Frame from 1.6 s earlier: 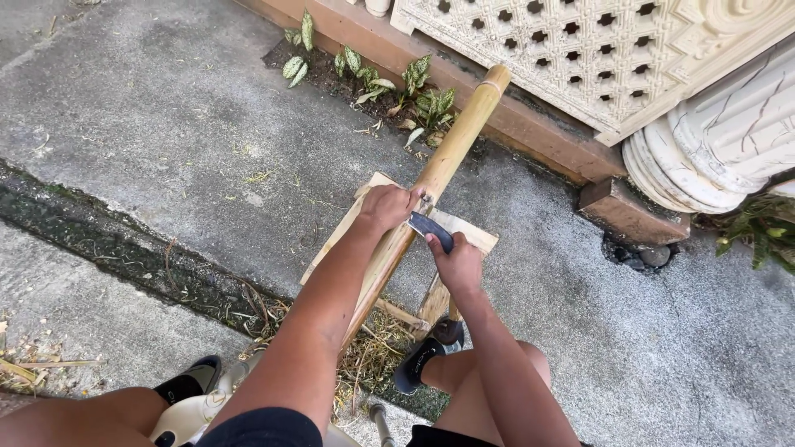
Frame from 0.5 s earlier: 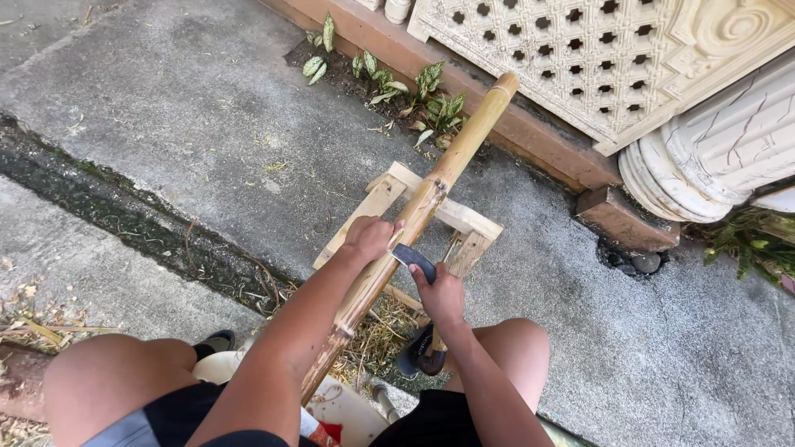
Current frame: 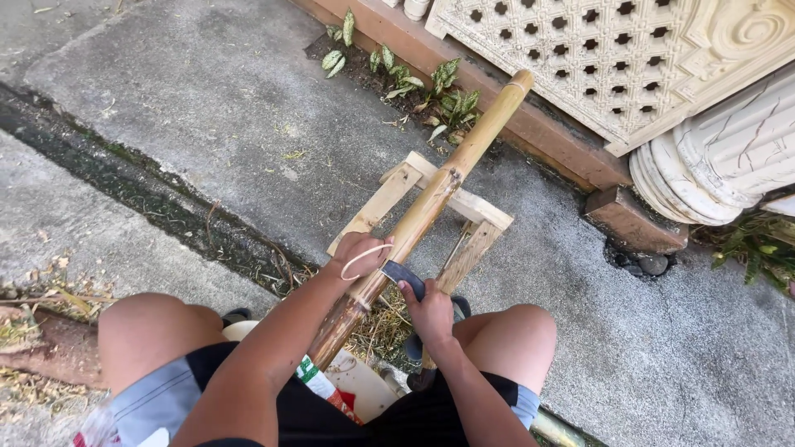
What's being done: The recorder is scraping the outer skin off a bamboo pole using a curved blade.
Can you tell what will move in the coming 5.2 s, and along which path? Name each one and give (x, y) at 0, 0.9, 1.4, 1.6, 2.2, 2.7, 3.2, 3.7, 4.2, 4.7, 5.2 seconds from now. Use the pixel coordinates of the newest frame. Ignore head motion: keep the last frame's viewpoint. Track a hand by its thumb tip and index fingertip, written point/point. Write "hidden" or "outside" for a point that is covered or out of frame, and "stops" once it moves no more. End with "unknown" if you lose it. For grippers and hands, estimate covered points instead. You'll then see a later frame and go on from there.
curved blade with wooden handle: (411, 282) (370, 324) (454, 231) (467, 206) (473, 199) (473, 202) (470, 213) (463, 228) (443, 250) (411, 284) (388, 308)
left hand: (393, 240)/(376, 257) (352, 283)/(326, 307) (453, 192)/(428, 198) (464, 165)/(441, 174) (469, 157)/(446, 173) (465, 162)/(444, 180) (457, 174)/(437, 190) (450, 186)/(430, 203) (430, 210)/(410, 230) (400, 241)/(375, 265) (372, 264)/(349, 290)
right hand: (401, 283)/(420, 296) (362, 325)/(384, 331) (446, 231)/(455, 250) (462, 201)/(468, 219) (467, 192)/(474, 208) (465, 197)/(474, 214) (460, 209)/(471, 223) (453, 224)/(465, 237) (433, 248)/(447, 261) (402, 283)/(418, 297) (376, 306)/(396, 321)

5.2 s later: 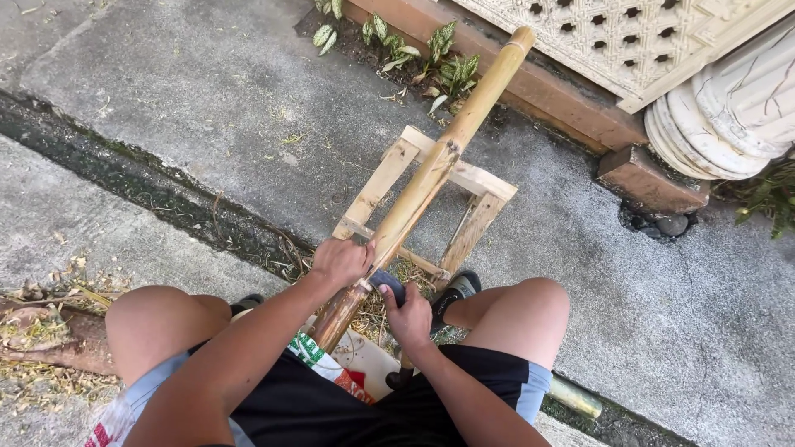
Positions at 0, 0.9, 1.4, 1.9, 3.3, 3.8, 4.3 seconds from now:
curved blade with wooden handle: (394, 288) (387, 285) (394, 275) (483, 177) (477, 165) stops
left hand: (374, 245)/(353, 272) (371, 238)/(351, 263) (377, 224)/(357, 248) (427, 178)/(417, 172) (466, 128)/(447, 147) stops
right hand: (381, 286)/(403, 300) (378, 287)/(396, 295) (388, 278)/(404, 293) (482, 173)/(484, 192) (469, 160)/(480, 175) stops

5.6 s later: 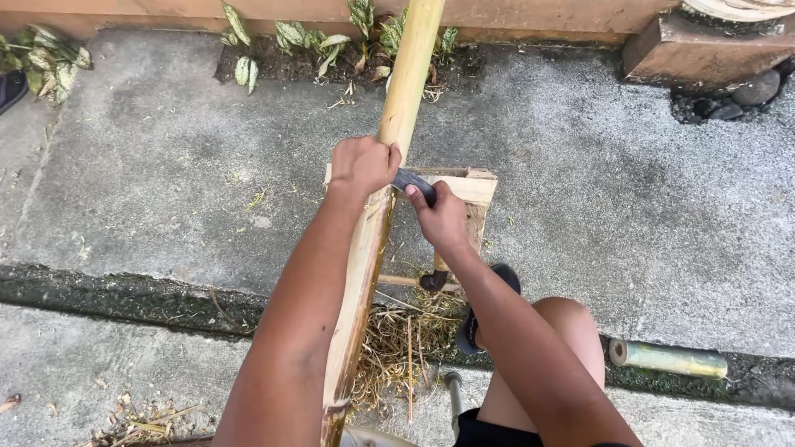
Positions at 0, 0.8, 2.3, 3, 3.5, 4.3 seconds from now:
curved blade with wooden handle: (421, 190) (417, 192) (394, 301) (372, 360) (369, 369) (369, 373)
left hand: (394, 144)/(379, 165) (383, 149)/(370, 183) (355, 264)/(346, 294) (334, 326)/(326, 357) (328, 335)/(321, 368) (331, 332)/(325, 369)
right hand: (406, 188)/(427, 203) (401, 192)/(423, 206) (378, 304)/(405, 305) (357, 368)/(386, 368) (354, 376)/(384, 378) (356, 380)/(382, 379)

